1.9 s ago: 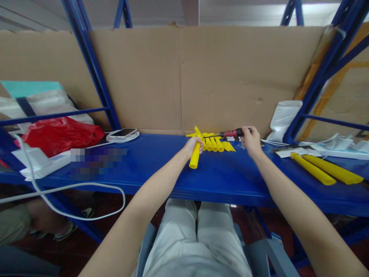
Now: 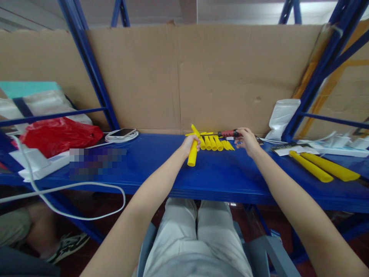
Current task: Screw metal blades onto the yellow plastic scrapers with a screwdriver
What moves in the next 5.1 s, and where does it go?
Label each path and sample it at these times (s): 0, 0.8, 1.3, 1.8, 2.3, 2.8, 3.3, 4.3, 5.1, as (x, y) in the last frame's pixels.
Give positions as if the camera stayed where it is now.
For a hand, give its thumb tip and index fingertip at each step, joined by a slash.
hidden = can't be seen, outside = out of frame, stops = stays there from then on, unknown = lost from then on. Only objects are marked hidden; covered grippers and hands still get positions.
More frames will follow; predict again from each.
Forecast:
right hand: (235, 126)/(238, 130) (240, 123)/(242, 129) (241, 121)/(242, 129) (239, 124)/(240, 129) (241, 122)/(243, 128) (239, 123)/(242, 129) (239, 123)/(243, 131) (237, 124)/(240, 129) (243, 124)/(246, 130)

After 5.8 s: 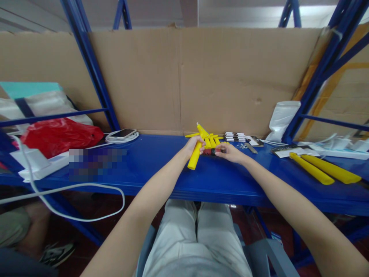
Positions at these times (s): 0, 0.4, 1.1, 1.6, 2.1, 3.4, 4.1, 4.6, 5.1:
yellow plastic scraper: (197, 150) (203, 153) (205, 153) (201, 152) stops
left hand: (204, 142)/(204, 139) (210, 147)/(213, 143) (213, 149)/(217, 143) (208, 144)/(207, 140) (207, 144)/(207, 141) (214, 142)/(214, 140) (212, 141)/(215, 141) (212, 140)/(215, 141) (207, 141)/(207, 139)
right hand: (213, 154)/(215, 150) (218, 143)/(218, 143) (220, 142)/(221, 143) (223, 141)/(224, 141) (242, 142)/(242, 142) (224, 132)/(216, 135) (222, 135)/(214, 135) (221, 135)/(213, 136) (244, 136)/(237, 139)

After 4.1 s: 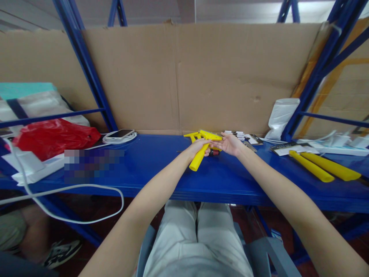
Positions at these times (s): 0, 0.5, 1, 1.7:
left hand: (211, 140)/(214, 140) (211, 139)/(214, 140) (206, 140)/(206, 138) (206, 141)/(207, 139)
right hand: (221, 134)/(213, 134) (220, 134)/(212, 135) (243, 135)/(236, 137) unknown

